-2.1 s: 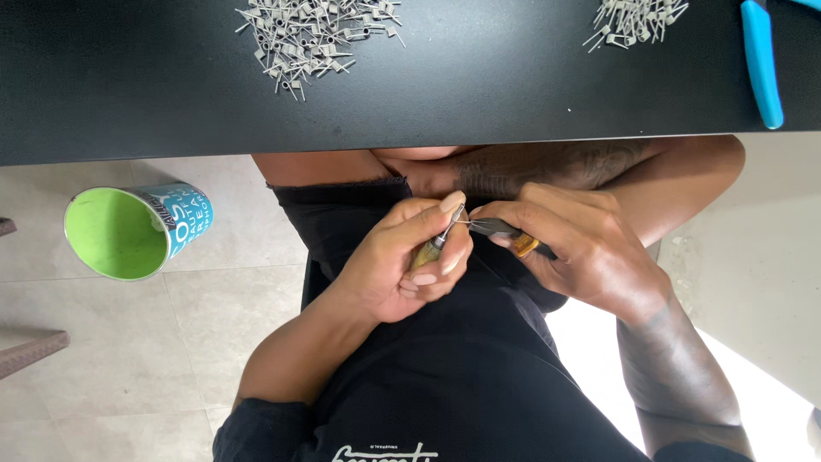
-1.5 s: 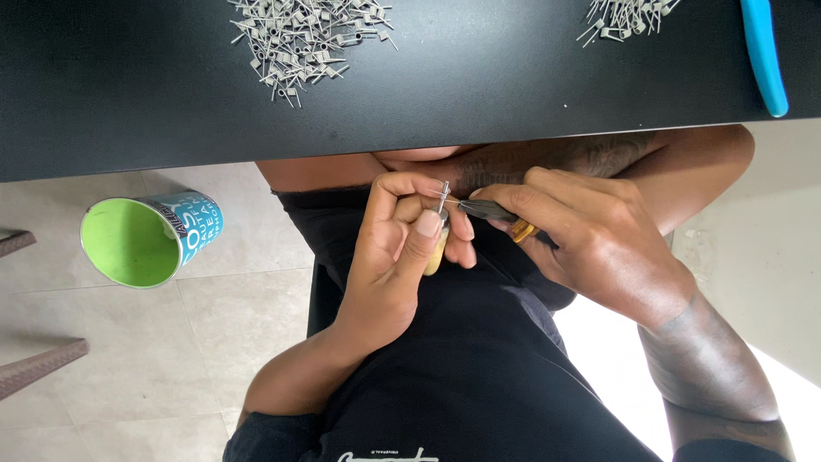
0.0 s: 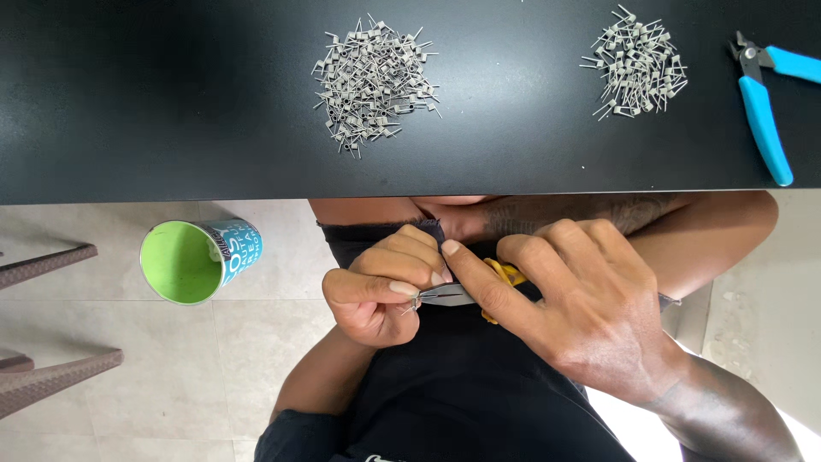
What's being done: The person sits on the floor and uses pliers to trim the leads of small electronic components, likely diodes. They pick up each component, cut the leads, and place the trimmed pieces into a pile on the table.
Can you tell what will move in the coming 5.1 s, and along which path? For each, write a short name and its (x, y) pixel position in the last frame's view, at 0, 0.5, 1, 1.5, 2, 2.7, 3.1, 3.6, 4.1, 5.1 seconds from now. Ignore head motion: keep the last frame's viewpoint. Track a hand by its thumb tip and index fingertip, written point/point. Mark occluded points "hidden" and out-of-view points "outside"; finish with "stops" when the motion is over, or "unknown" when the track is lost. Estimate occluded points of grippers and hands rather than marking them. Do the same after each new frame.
yellow and black pliers: (480, 294) (483, 296) (487, 300) (511, 305) (490, 313) (488, 337) (484, 369) (541, 347) (492, 290) (487, 288)
wooden-handled metal rod tool: (413, 300) (418, 302) (427, 306) (429, 309) (431, 311) (413, 341) (415, 390) (439, 310) (459, 247) (454, 251)
small wire coil with leads: (416, 303) (421, 303) (428, 307) (431, 312) (433, 315) (415, 339) (418, 382) (438, 315) (465, 247) (457, 253)
left hand: (405, 297)/(397, 290) (419, 300)/(408, 292) (425, 300)/(413, 295) (424, 305)/(415, 300) (421, 312)/(425, 305) (408, 319)/(403, 328) (415, 370)/(413, 370) (429, 311)/(431, 313) (467, 235)/(453, 259) (458, 245)/(441, 266)
right hand: (471, 276)/(453, 244) (487, 257)/(461, 251) (489, 266)/(461, 253) (544, 274)/(489, 256) (501, 291)/(464, 268) (488, 321)/(461, 285) (500, 309)/(465, 317) (516, 307)/(491, 306) (474, 304)/(461, 267) (465, 296)/(461, 272)

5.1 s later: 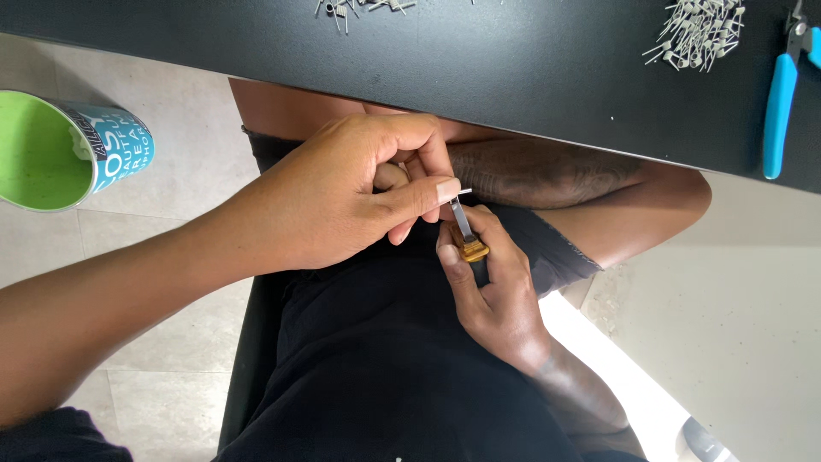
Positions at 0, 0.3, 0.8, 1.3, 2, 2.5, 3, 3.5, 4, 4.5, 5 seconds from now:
yellow and black pliers: (470, 241) (473, 241) (489, 244) (755, 231) (561, 67) (657, 146) (618, 240) (497, 229) (481, 232) (485, 234) (498, 244)
wooden-handled metal rod tool: (452, 194) (451, 194) (461, 197) (517, 56) (454, 192) (442, 211) (464, 229) (410, 206) (407, 208) (409, 195) (416, 217)
small wire coil with leads: (454, 196) (453, 197) (461, 200) (556, 74) hidden hidden hidden hidden hidden hidden hidden
small wire coil with leads: hidden hidden hidden hidden hidden (550, 104) (525, 213) (460, 179) (454, 184) (452, 178) (461, 195)
left hand: (458, 187)/(433, 209) (450, 188)/(428, 208) (468, 187)/(441, 205) (503, 44)/(493, 66) (469, 196)/(463, 200) (477, 224)/(519, 205) (505, 245)/(538, 190) (456, 208)/(450, 182) (448, 205)/(443, 192) (436, 189)/(446, 173) (449, 207)/(444, 207)
right hand: (445, 247)/(439, 219) (448, 245)/(442, 208) (470, 245)/(466, 208) (704, 233)/(702, 177) (576, 6)/outside (548, 103)/(568, 109) (517, 217)/(546, 211) (478, 237)/(491, 197) (457, 233)/(455, 190) (459, 233)/(451, 206) (469, 239)/(459, 214)

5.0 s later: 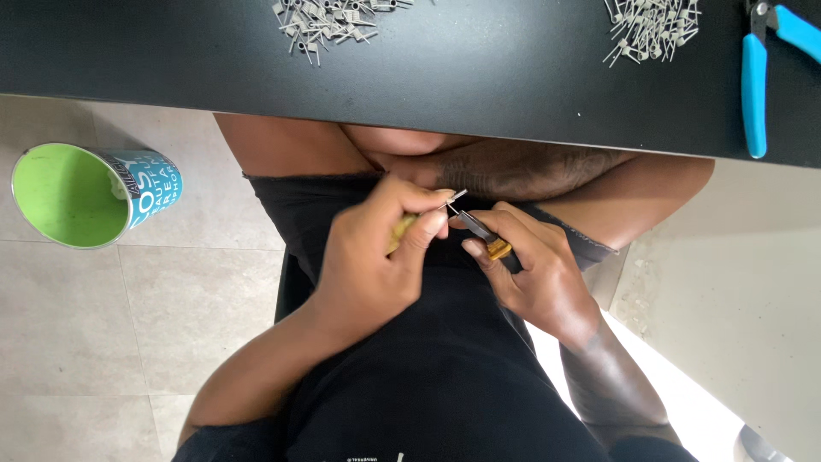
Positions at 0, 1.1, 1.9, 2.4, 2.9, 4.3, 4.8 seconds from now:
yellow and black pliers: (494, 244) (524, 301) (560, 278) (488, 257) (494, 252) (510, 232) (504, 261)
wooden-handled metal rod tool: (410, 223) (477, 295) (442, 258) (420, 234) (417, 229) (444, 236) (427, 249)
small wire coil with leads: (450, 200) (477, 286) (460, 243) (450, 215) (458, 211) (450, 196) (428, 249)
left hand: (439, 212)/(437, 212) (467, 260)/(458, 275) (487, 343)/(462, 390) (444, 215)/(450, 232) (446, 211)/(453, 234) (442, 219)/(445, 198) (420, 240)/(418, 232)
right hand: (465, 241)/(455, 219) (503, 279)/(488, 253) (540, 312)/(477, 271) (470, 241)/(457, 221) (475, 233)/(466, 220) (497, 215)/(481, 202) (529, 224)/(480, 209)

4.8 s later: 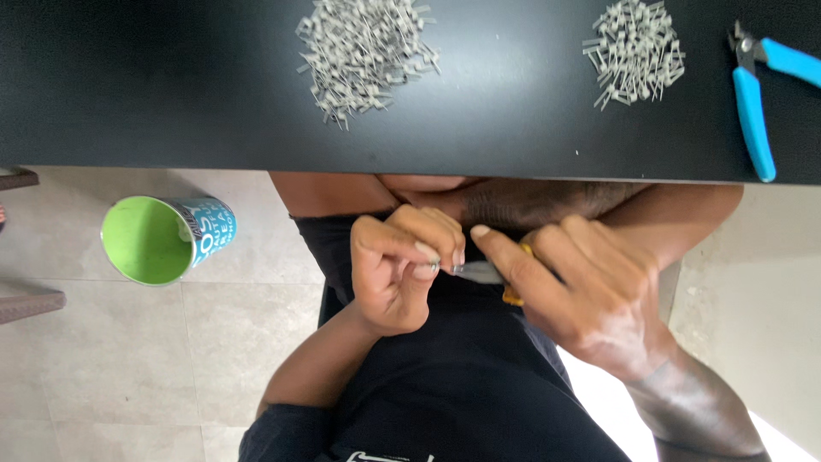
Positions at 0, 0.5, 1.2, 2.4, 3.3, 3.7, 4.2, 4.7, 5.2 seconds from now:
yellow and black pliers: (505, 276) (466, 297) (469, 294) (474, 308) (468, 343) (545, 305) (471, 285) stops
wooden-handled metal rod tool: (432, 266) (391, 283) (406, 303) (410, 304) (402, 363) (393, 255) (439, 247) (433, 244) (429, 249)
small wire coil with leads: (434, 266) (392, 286) (407, 305) (410, 304) (404, 355) (423, 234) (442, 248) (437, 245) (429, 251)
left hand: (426, 258)/(424, 251) (389, 283)/(376, 276) (401, 297)/(399, 292) (406, 302)/(409, 298) (393, 348)/(394, 354) (429, 224)/(427, 247) (443, 236)/(430, 261) (436, 233)/(420, 257) (429, 243)/(414, 266)
right hand: (525, 241)/(482, 231) (491, 259)/(443, 247) (469, 249)/(443, 244) (502, 268)/(448, 257) (477, 289)/(451, 296) (511, 313)/(494, 278) (453, 296)/(446, 263) (445, 291)/(443, 261) (445, 288)/(436, 261)

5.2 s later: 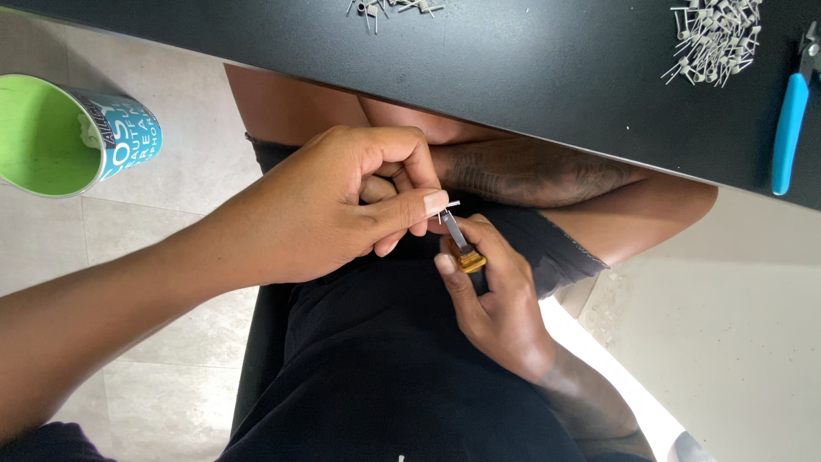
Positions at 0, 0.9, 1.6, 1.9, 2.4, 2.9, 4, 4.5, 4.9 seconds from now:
yellow and black pliers: (467, 254) (769, 225) outside (568, 42) (673, 207) (653, 259) (500, 237) (507, 237) (518, 242)
wooden-handled metal rod tool: (443, 208) (536, 51) (487, 175) (474, 180) (471, 191) (492, 233) (430, 204) (436, 198) (438, 213)
small wire coil with leads: (443, 210) (591, 83) hidden hidden hidden hidden hidden hidden hidden
small wire coil with leads: hidden hidden hidden outside (576, 142) (567, 217) (480, 182) (480, 181) (489, 191)
small wire coil with leads: hidden hidden hidden outside (551, 19) stops
left hand: (443, 202)/(422, 226) (508, 52)/(487, 37) (530, 189)/(508, 195) (541, 200)/(513, 208) (511, 195)/(555, 141) (531, 253)/(563, 196) (474, 207)/(475, 185) (460, 190)/(465, 175) (471, 204)/(479, 190)
right hand: (443, 254)/(434, 222) (728, 200)/(734, 183) outside (553, 9)/outside (593, 144)/(597, 113) (553, 225)/(582, 220) (474, 230)/(475, 195) (486, 230)/(480, 202) (490, 235)/(480, 211)

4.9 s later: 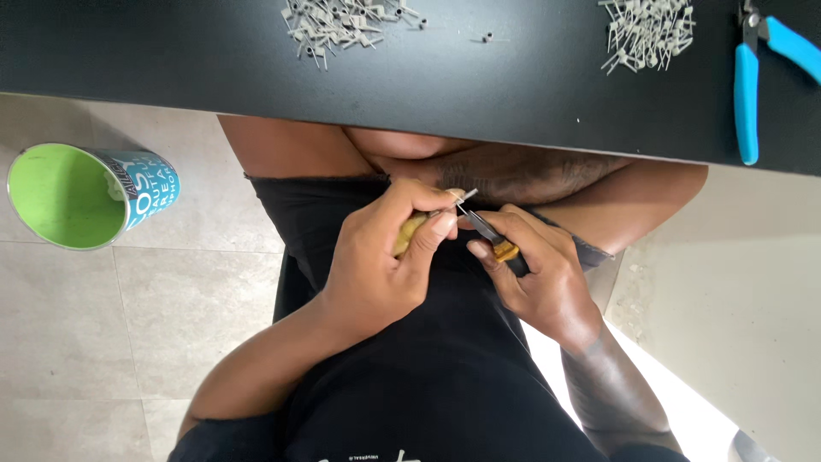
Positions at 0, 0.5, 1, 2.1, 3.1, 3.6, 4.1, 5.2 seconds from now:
yellow and black pliers: (500, 245) (500, 258) (523, 299) (501, 261) (518, 251) (513, 246) (515, 231) (472, 277)
wooden-handled metal rod tool: (416, 227) (410, 235) (475, 291) (423, 240) (432, 255) (441, 245) (450, 234) (395, 277)
small wire coil with leads: (459, 201) (461, 218) (476, 282) (457, 218) (464, 225) (461, 212) (457, 197) (398, 277)
left hand: (443, 216)/(451, 202) (454, 214)/(444, 236) (464, 258)/(451, 268) (450, 217)/(465, 237) (454, 206)/(456, 259) (458, 204)/(469, 250) (446, 214)/(450, 198) (383, 273)/(374, 266)
right hand: (472, 242)/(462, 220) (473, 246)/(472, 230) (503, 273)/(489, 252) (480, 251)/(472, 224) (502, 245)/(485, 223) (510, 225)/(485, 219) (526, 207)/(492, 201) (479, 242)/(446, 216)

